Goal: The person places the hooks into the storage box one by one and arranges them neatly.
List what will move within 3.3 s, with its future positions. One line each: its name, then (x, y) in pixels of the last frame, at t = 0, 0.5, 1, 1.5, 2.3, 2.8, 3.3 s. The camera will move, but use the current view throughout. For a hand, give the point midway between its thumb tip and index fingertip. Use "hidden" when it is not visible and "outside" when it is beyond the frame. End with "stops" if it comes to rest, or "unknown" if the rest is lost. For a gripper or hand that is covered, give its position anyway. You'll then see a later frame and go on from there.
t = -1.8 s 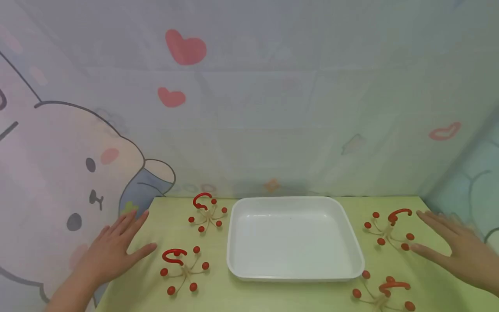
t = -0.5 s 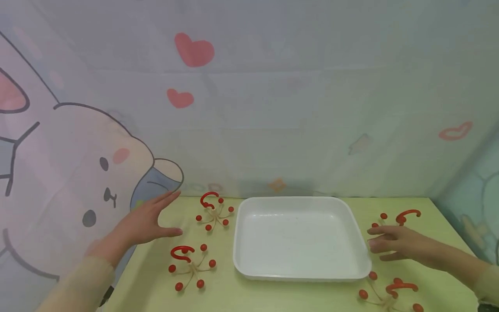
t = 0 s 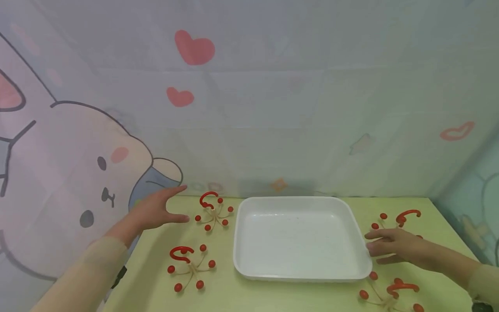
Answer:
left hand: (191, 200) (200, 196) (204, 195) (205, 194) (210, 197) (212, 194) (216, 188)

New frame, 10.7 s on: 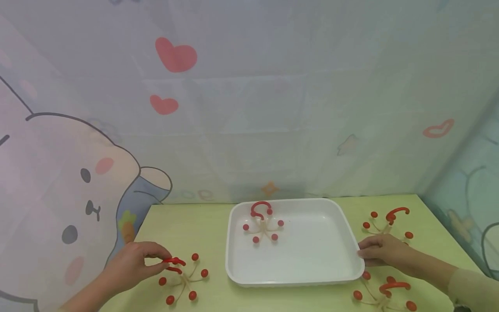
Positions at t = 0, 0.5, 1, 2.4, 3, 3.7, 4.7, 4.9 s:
beige multi-prong hanger with red hook and tips: (183, 276) (183, 271) (191, 250) (278, 218) (301, 215) (308, 218) (306, 221) (305, 221)
left hand: (175, 256) (176, 248) (184, 227) (273, 192) (297, 191) (303, 196) (301, 201) (301, 201)

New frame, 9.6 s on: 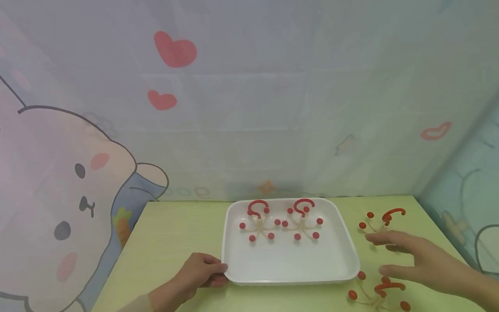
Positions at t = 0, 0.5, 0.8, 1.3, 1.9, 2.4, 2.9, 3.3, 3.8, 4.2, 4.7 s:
beige multi-prong hanger with red hook and tips: (378, 299) (378, 299) (378, 299) (378, 299) (379, 299) (385, 299) (387, 284) (358, 268) (323, 254) (298, 247) (274, 244)
right hand: (364, 248) (367, 263) (369, 270) (373, 277) (375, 279) (381, 276) (386, 259) (361, 241) (322, 230) (297, 223) (271, 221)

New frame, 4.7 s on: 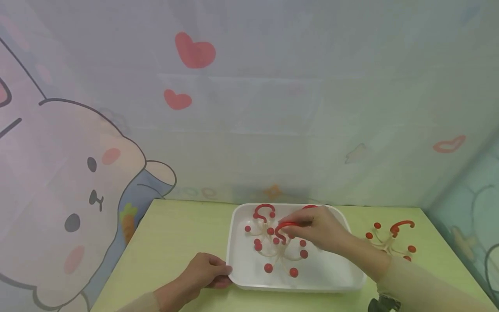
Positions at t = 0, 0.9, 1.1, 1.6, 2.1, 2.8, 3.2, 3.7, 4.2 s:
beige multi-prong hanger with red hook and tips: (281, 249) (270, 254) (270, 255) (267, 257) stops
right hand: (277, 226) (265, 232) (264, 234) (261, 236) (259, 235) (263, 235) (291, 226) (337, 215) (372, 213)

